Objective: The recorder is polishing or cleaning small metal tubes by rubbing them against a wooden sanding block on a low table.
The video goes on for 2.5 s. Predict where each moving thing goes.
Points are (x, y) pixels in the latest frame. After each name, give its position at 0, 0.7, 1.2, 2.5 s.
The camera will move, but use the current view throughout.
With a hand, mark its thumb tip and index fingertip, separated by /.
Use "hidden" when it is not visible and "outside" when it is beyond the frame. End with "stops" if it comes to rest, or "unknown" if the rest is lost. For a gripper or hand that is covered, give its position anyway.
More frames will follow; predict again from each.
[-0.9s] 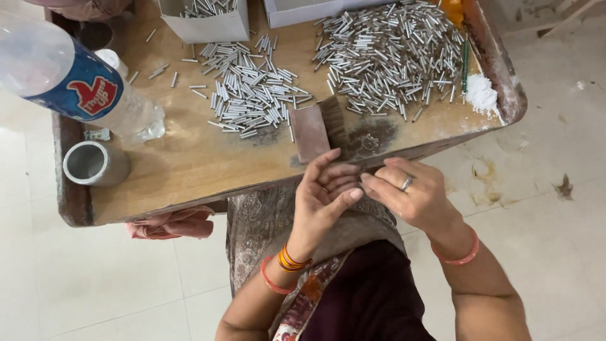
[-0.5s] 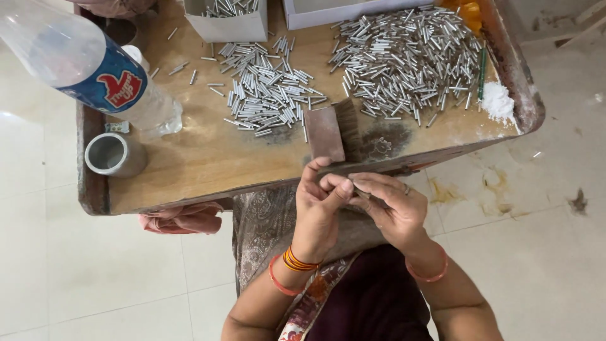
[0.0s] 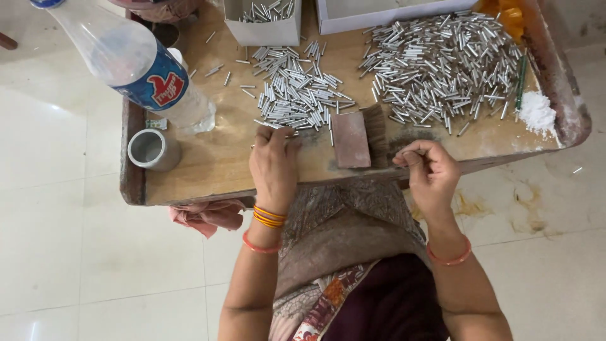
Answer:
small silver metal tube: (339, 165) (298, 140) stops
left hand: (297, 140)/(293, 134) (362, 188)/(355, 173) (359, 186)/(325, 167) (358, 166)/(333, 134)
right hand: (405, 151)/(404, 151) (382, 181)/(379, 178) (374, 182)/(378, 178) (396, 141)/(405, 116)

